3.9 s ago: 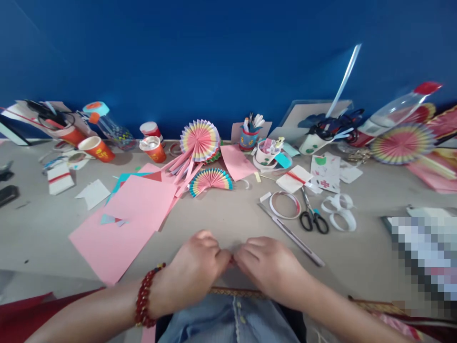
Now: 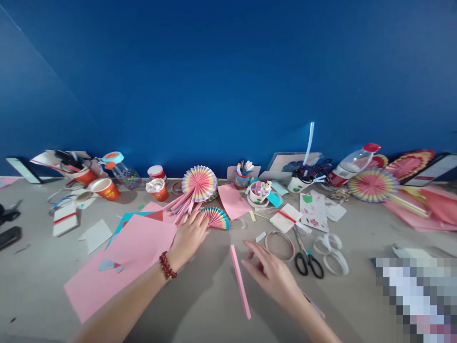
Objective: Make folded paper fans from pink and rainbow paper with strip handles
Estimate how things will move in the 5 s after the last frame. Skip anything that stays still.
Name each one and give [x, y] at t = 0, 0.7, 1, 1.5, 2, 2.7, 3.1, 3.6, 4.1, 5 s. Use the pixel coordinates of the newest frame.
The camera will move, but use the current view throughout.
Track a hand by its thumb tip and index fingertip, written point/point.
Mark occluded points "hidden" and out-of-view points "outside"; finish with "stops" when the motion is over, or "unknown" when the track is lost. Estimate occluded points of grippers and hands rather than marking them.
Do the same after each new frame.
pleated pink fan with teal rainbow edge: [214, 218] [218, 244] [220, 244] [225, 236] [224, 231] [227, 231] [225, 230] [224, 240] [227, 247] [224, 235]
thin white tape roll: [279, 246] [279, 246] [279, 246] [279, 246] [279, 246] [279, 246] [279, 246] [279, 246] [279, 246] [260, 250]
left hand: [206, 227]/[210, 220] [225, 236]/[221, 239] [226, 231]/[221, 233] [225, 222]/[229, 216] [224, 219]/[227, 213] [227, 226]/[232, 221] [218, 218]/[219, 216] [228, 229]/[233, 241] [234, 242]/[237, 256] [238, 236]/[241, 228]
right hand: [248, 260]/[244, 244] [234, 243]/[230, 223] [235, 242]/[229, 221] [241, 230]/[237, 217] [235, 231]/[234, 235] [220, 247]/[228, 200] [226, 242]/[221, 230] [224, 252]/[225, 251] [234, 270]/[235, 274] [279, 265]/[274, 268]

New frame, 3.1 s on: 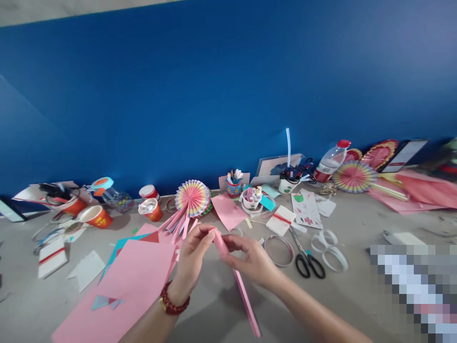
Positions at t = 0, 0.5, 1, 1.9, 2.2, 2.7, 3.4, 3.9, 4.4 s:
pleated pink fan with teal rainbow edge: [220, 243] [222, 254] [225, 260] [221, 247] [216, 253] [213, 257] [211, 253] [211, 254] [208, 252]
thin white tape roll: [278, 252] [278, 252] [278, 252] [256, 258] [246, 260] [242, 258] [236, 242] [233, 243] [229, 243]
left hand: [211, 231]/[213, 229] [221, 242]/[228, 254] [229, 255]/[233, 269] [234, 248]/[237, 238] [232, 255]/[231, 256] [229, 263]/[231, 262] [225, 250]/[227, 240] [224, 251]/[222, 254] [220, 251]/[218, 257]
right hand: [222, 255]/[216, 244] [221, 266]/[222, 265] [233, 285]/[235, 289] [275, 271]/[272, 276] [265, 277]/[254, 271] [249, 260]/[240, 254] [235, 264]/[231, 265] [237, 266]/[230, 267] [238, 259]/[239, 266]

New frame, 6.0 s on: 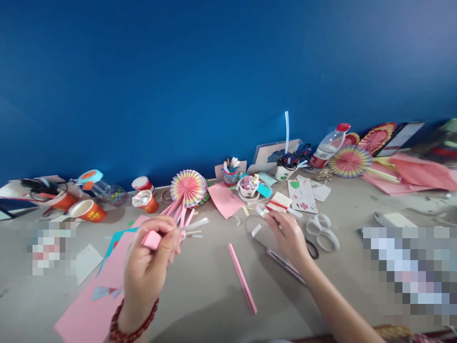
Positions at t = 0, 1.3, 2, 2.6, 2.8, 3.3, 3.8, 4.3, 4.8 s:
pleated pink fan with teal rainbow edge: [152, 240] [202, 231] [209, 236] [210, 234] [210, 233] [210, 231] [208, 230] [208, 233] [209, 234]
short piece of white tape: [262, 211] [231, 235] [210, 233] stops
left hand: [180, 229]/[178, 230] [201, 217]/[217, 219] [199, 224]/[222, 227] [210, 227]/[222, 233] [208, 226]/[221, 232] [207, 223]/[221, 225] [203, 222]/[216, 224] [202, 219]/[217, 227] [203, 225]/[217, 231]
right hand: [264, 215]/[263, 221] [236, 236]/[243, 246] [217, 236]/[219, 247] [215, 232]/[221, 246] [217, 232]/[222, 246] [217, 232]/[220, 238] [215, 235]/[214, 234] [216, 235]/[224, 226] [213, 236]/[221, 223]

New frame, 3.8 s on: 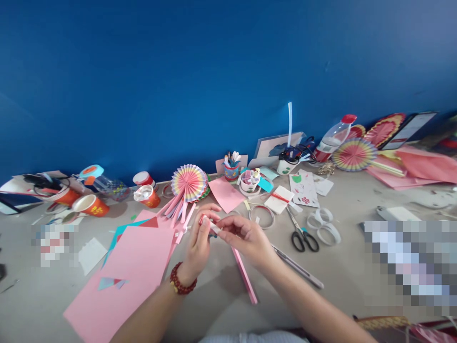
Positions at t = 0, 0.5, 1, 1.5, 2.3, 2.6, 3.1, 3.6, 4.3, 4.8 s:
pleated pink fan with teal rainbow edge: [210, 225] [210, 228] [210, 229] [211, 231] [214, 232] [212, 223] [218, 228] [226, 237] [224, 240] [222, 239]
thin white tape roll: [262, 215] [262, 215] [262, 215] [262, 215] [262, 215] [262, 215] [261, 217] [240, 217] [234, 218] [235, 217]
left hand: [204, 217]/[218, 219] [204, 214]/[218, 223] [205, 220]/[218, 226] [207, 224]/[222, 232] [208, 212]/[219, 218] [217, 213]/[219, 221] [221, 216]/[226, 224] [242, 240]/[240, 228] [233, 236]/[236, 240] [233, 235]/[236, 236]
right hand: [217, 230]/[216, 229] [217, 230]/[225, 221] [214, 231]/[223, 218] [213, 237]/[220, 223] [227, 241]/[224, 221] [244, 252]/[240, 256] [270, 227]/[264, 228] [251, 227]/[251, 227] [251, 224]/[252, 221] [255, 225]/[256, 227]

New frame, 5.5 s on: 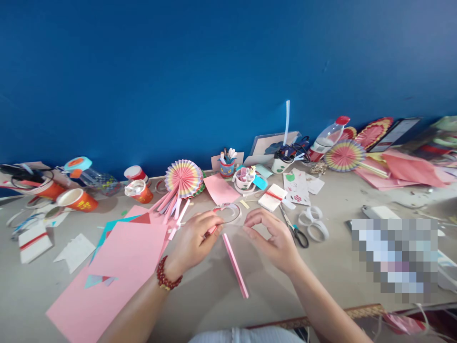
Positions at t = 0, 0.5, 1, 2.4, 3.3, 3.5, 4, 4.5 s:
pleated pink fan with teal rainbow edge: [211, 231] [208, 227] [216, 221] [224, 231] [220, 223] [224, 223] [225, 227] [225, 227]
short piece of white tape: hidden [243, 229] [258, 190] [242, 200] [238, 206] [232, 231] [227, 228] [226, 228]
left hand: [221, 226]/[226, 228] [218, 223]/[221, 228] [220, 220]/[227, 214] [226, 226]/[227, 223] [217, 216]/[222, 214] [225, 223]/[224, 218] [226, 230]/[224, 222] [227, 231]/[224, 224]
right hand: [248, 227]/[248, 230] [246, 235]/[244, 239] [253, 228]/[257, 202] [224, 243]/[241, 208] [241, 238]/[243, 219] [246, 236]/[246, 243] [240, 231]/[242, 239] [238, 231]/[241, 239]

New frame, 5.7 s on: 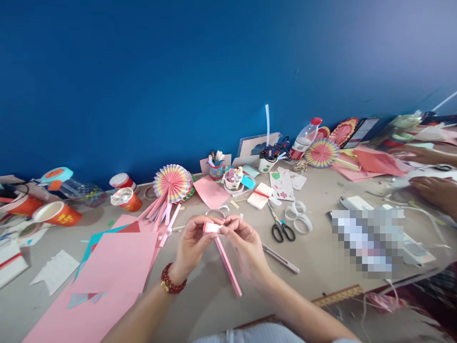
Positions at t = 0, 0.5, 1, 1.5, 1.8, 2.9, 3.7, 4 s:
pleated pink fan with teal rainbow edge: [213, 229] [212, 229] [206, 228] [204, 229] [205, 232] [214, 230] [221, 233] [221, 234]
left hand: [216, 233]/[213, 225] [216, 232]/[213, 225] [206, 227]/[208, 223] [200, 228]/[205, 228] [199, 231]/[205, 232] [212, 228]/[218, 223] [223, 234]/[227, 245] [228, 243]/[234, 240]
right hand: [224, 228]/[227, 236] [221, 228]/[225, 235] [212, 230]/[216, 234] [209, 230]/[215, 237] [209, 234]/[220, 234] [219, 236]/[215, 232] [220, 228]/[222, 231] [221, 227]/[225, 230]

